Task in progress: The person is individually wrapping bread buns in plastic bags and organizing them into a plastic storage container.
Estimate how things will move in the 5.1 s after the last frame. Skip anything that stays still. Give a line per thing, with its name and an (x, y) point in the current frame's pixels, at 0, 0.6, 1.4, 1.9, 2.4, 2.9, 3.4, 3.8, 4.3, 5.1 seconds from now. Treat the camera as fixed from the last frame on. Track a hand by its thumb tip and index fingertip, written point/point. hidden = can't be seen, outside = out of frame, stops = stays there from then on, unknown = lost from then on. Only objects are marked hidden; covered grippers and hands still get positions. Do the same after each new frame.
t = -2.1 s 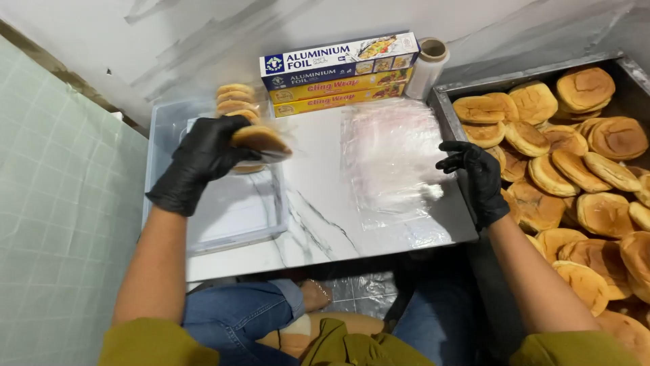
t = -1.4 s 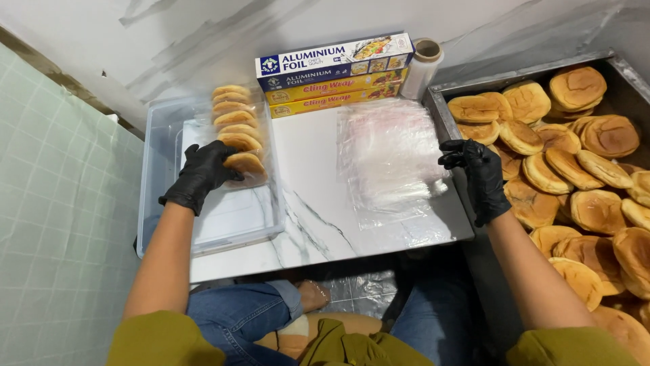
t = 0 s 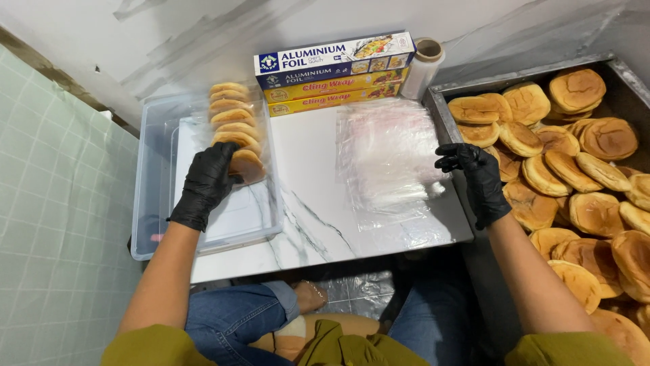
bun wrapped in clear plastic: (245, 166) (246, 163) (235, 157) (239, 162) stops
clear plastic bag: (391, 161) (391, 161) (391, 161) (391, 161) (391, 161) (391, 161) (391, 161) (394, 153) (404, 156) (408, 182)
left hand: (243, 177)/(239, 145) (234, 167)/(236, 139) (276, 174)/(270, 178) unknown
right hand: (462, 145)/(446, 147) (459, 145)/(443, 147) (459, 145)/(443, 147) (458, 144)/(442, 146) (457, 144)/(441, 146) (457, 145)/(440, 148) (458, 144)/(443, 144) (449, 144)/(437, 145) (440, 147)/(436, 140) (436, 155)/(440, 148)

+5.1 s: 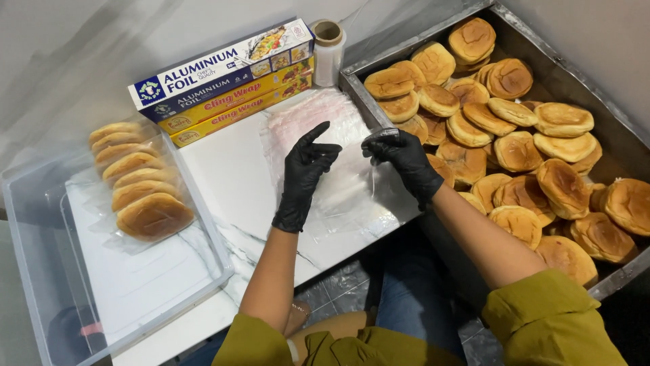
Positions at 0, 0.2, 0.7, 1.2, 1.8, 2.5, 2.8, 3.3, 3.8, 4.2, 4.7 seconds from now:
clear plastic bag: (347, 181) (351, 191) (356, 193) (356, 195) (346, 180) (360, 168) (355, 184) (350, 196) (352, 195) (344, 176) (338, 191)
left hand: (339, 154)/(325, 124) (331, 151)/(325, 133) (337, 156)/(333, 152) (323, 147)/(316, 155) (317, 141)/(312, 136) (320, 148)/(320, 152) (310, 142)/(325, 131) (323, 158)/(327, 147) (327, 159)/(324, 155) (319, 149)/(315, 148) (319, 157)/(317, 154)
right hand: (367, 146)/(368, 136) (365, 148)/(367, 138) (374, 139)/(377, 134) (375, 142)/(376, 136) (380, 131)/(379, 130) (410, 114)/(404, 116) (386, 131)/(385, 130) (383, 132)/(375, 147) (378, 138)/(377, 142) (369, 148)/(374, 110) (369, 158)/(356, 134)

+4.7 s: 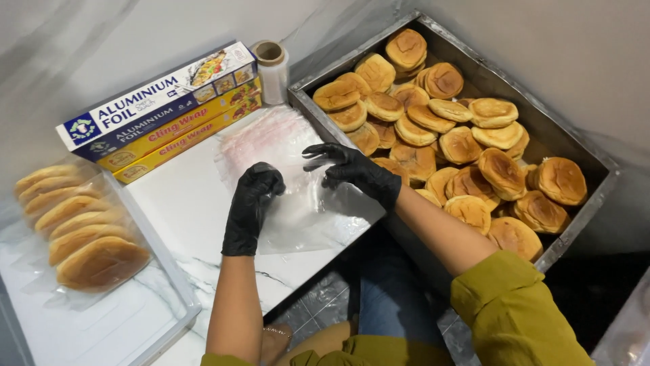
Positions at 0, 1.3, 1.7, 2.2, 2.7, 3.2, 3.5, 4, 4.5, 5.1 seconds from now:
clear plastic bag: (297, 206) (305, 203) (303, 204) (302, 197) (304, 209) (311, 202) (311, 205) (317, 214) stops
round golden bun: (502, 173) hidden (509, 165) (412, 108) (347, 139) (332, 154) (331, 155) (321, 165) stops
left hand: (273, 175)/(271, 173) (288, 175)/(281, 167) (289, 175)/(283, 168) (275, 168)/(276, 155) (276, 171)/(278, 153) (287, 175)/(297, 158) (289, 178)/(302, 173) (322, 190)/(306, 174) (316, 181)/(306, 184) (301, 178)/(302, 188)
right hand: (320, 171)/(306, 148) (456, 154)/(486, 125) (502, 160)/(515, 152) (421, 105)/(414, 102) (345, 154)/(354, 125) (338, 176)/(343, 130) (335, 178)/(340, 132) (327, 190)/(327, 142) (322, 180)/(324, 144) (337, 155)/(331, 142)

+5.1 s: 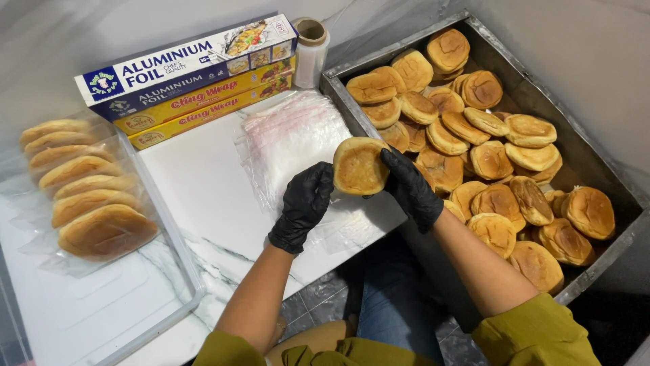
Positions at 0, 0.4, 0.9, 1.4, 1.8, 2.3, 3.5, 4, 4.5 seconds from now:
round golden bun: (361, 166) (360, 166) (358, 166) (361, 166) (360, 166) (352, 172) stops
left hand: (333, 172)/(331, 182) (346, 176)/(332, 181) (357, 182)/(332, 182) (362, 183)/(337, 181) (347, 174)/(335, 179) (354, 176)/(329, 178) (335, 162)/(329, 159) (337, 168)/(329, 160) (341, 168)/(332, 163)
right hand: (377, 153)/(369, 138) (377, 153)/(367, 138) (380, 152)/(367, 136) (369, 159)/(366, 138) (356, 180)/(362, 139) (350, 195)/(357, 146) (362, 168)/(372, 137) (363, 169)/(368, 139) (352, 177)/(364, 138)

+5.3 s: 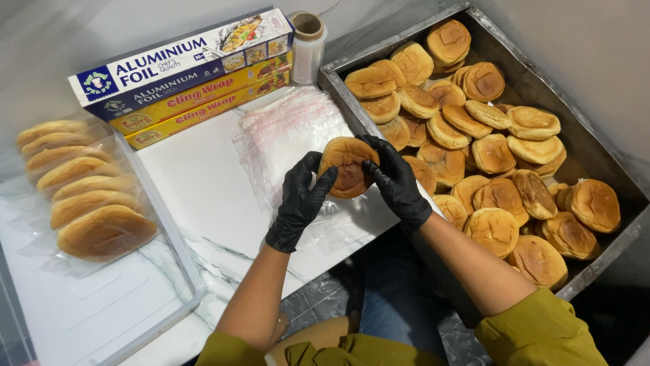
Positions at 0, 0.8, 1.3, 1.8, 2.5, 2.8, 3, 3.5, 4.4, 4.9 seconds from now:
left hand: (341, 168)/(333, 164) (343, 170)/(332, 165) (343, 170)/(333, 166) (342, 170)/(331, 165) (341, 169)/(331, 164) (339, 167)/(329, 162) (341, 168)/(330, 162) (341, 164)/(331, 160) (349, 175)/(331, 165) (327, 165)/(322, 168)
right hand: (358, 162)/(363, 136) (369, 154)/(366, 136) (361, 166)/(368, 135) (355, 175)/(364, 135) (350, 172)/(361, 136) (345, 189)/(358, 135) (344, 182)/(357, 134) (360, 161)/(361, 135) (360, 164)/(361, 139) (349, 174)/(355, 141)

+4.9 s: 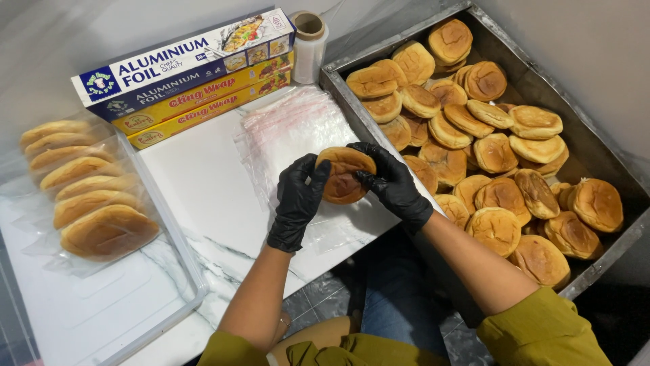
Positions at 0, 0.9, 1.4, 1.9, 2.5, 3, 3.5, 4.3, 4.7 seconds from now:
clear plastic bag: (327, 216) (343, 203) (341, 218) (348, 223) (343, 212) (347, 211) (358, 215) (353, 216) (342, 165)
round golden bun: (345, 175) (394, 125) (377, 138) (361, 152) (362, 157) (358, 158) (362, 177) (359, 184) (366, 140)
left hand: (328, 164)/(323, 167) (338, 187)/(336, 137) (346, 197)/(348, 178) (346, 185)/(349, 184) (335, 170)/(335, 172) (328, 163)/(330, 167) (327, 163)/(332, 167) (315, 157)/(317, 149) (273, 139)/(319, 128)
right hand: (350, 173)/(356, 140) (404, 134)/(390, 126) (383, 140)/(377, 122) (368, 149)/(366, 129) (373, 146)/(374, 120) (362, 183)/(374, 124) (364, 168)/(362, 135) (364, 162)/(357, 141) (381, 143)/(386, 110)

